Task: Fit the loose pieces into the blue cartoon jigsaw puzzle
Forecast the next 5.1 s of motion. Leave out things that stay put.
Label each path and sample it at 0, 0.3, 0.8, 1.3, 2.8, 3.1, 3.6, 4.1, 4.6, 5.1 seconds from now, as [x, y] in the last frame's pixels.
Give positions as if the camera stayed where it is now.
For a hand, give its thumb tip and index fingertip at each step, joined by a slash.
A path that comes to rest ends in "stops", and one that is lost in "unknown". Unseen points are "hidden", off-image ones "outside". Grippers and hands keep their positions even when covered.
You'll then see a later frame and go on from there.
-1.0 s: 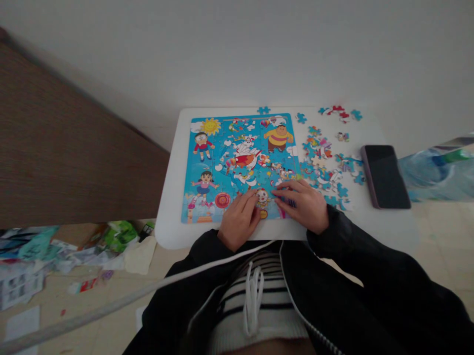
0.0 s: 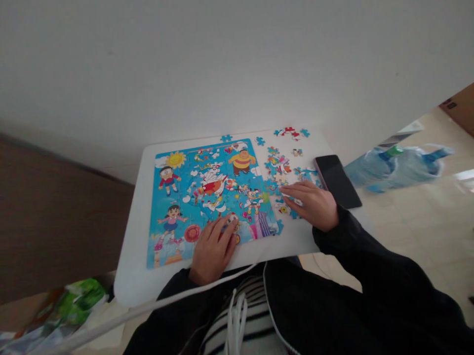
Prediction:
left hand: [233, 236]/[238, 221] [233, 235]/[237, 221] [233, 235]/[236, 222] [232, 235]/[236, 222] [233, 237]/[237, 225] [233, 237]/[237, 225] [211, 246]/[214, 232] [212, 209]/[211, 193] [212, 202]/[213, 191] [209, 199]/[210, 189]
right hand: [285, 198]/[279, 191] [303, 163]/[300, 157] [286, 163]/[279, 157] [305, 179]/[300, 171] [294, 194]/[293, 191] [287, 211]/[284, 205] [274, 215]/[273, 216] [269, 209]/[281, 221] [269, 209]/[282, 223] [268, 207]/[268, 212]

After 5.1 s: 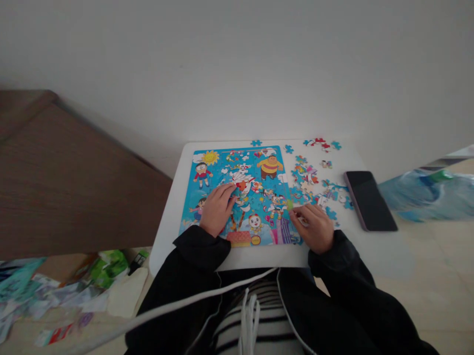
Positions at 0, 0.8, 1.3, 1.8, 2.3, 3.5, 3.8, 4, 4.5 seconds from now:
left hand: [236, 196]/[237, 187] [270, 225]/[275, 209] [242, 226]/[239, 206] [244, 210]/[239, 191] [241, 208]/[237, 187] [238, 211]/[235, 192] [236, 207]/[230, 186] [236, 203]/[228, 185] [222, 205]/[218, 192]
right hand: [292, 213]/[291, 218] [295, 211]/[289, 201] [319, 197]/[319, 191] [324, 194]/[322, 190] [324, 194]/[321, 191] [325, 194]/[322, 191] [340, 201]/[337, 196] [343, 206]/[339, 201] [341, 209]/[338, 203]

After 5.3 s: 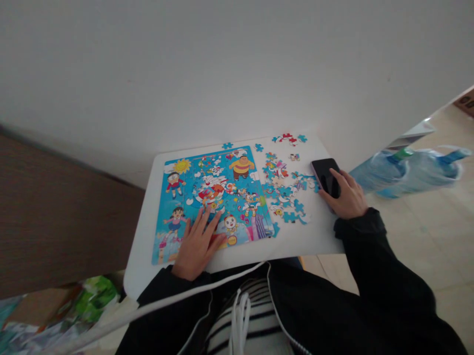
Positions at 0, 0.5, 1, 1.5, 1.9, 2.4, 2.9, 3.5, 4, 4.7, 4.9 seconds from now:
right hand: [320, 189]/[331, 168] [288, 200]/[282, 189] [298, 184]/[293, 178] [302, 201]/[298, 197] [310, 213]/[306, 210] [274, 203]/[268, 191] [288, 193]/[286, 187] [276, 202]/[278, 197] [301, 194]/[304, 189] [309, 205]/[313, 200] [291, 216]/[290, 211]

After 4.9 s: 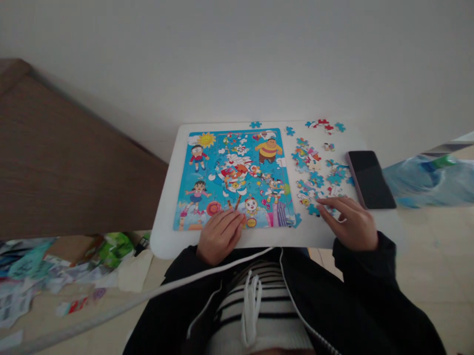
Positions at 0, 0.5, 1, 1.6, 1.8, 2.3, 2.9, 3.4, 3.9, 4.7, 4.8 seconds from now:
blue patterned jigsaw piece: [342, 170] [342, 170] [342, 170] [342, 170] [342, 170] [339, 172] [342, 170] [337, 188] [268, 201] [273, 211] [273, 211]
left hand: [239, 226]/[245, 218] [252, 230]/[256, 221] [234, 222]/[228, 246] unknown
right hand: [320, 207]/[318, 202] [291, 225]/[285, 223] [316, 221]/[328, 238] [360, 197]/[367, 211] [350, 176]/[347, 169] [336, 178]/[336, 171] [340, 168]/[350, 168] [336, 188]/[335, 186] [274, 209]/[268, 206] [289, 220]/[285, 216] [290, 220]/[286, 219]

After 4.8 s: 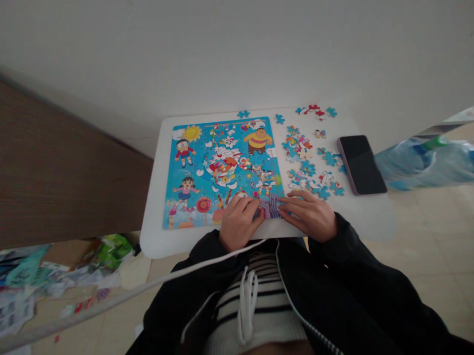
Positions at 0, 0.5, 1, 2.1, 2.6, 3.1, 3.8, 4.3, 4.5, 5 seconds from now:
left hand: [262, 208]/[263, 203] [257, 208]/[262, 204] [261, 213]/[260, 203] [259, 207]/[260, 202] [265, 210]/[264, 206] [261, 211]/[267, 200] [262, 214]/[264, 209] [262, 215]/[265, 212] [264, 216]/[267, 214] [263, 213]/[263, 202]

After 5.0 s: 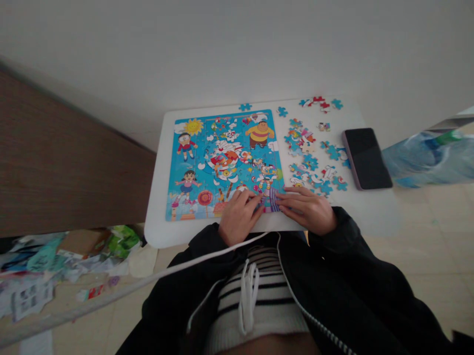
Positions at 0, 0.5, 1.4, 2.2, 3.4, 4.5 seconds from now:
left hand: [263, 207]/[264, 196] [265, 207]/[266, 191] [268, 185]/[266, 185] [277, 204]/[275, 197] [272, 204]/[277, 196] [272, 201]/[275, 199]
right hand: [282, 208]/[275, 205] [282, 209]/[276, 205] [285, 191]/[279, 179] [278, 184]/[273, 183] [279, 200]/[273, 198] [302, 137]/[298, 123]

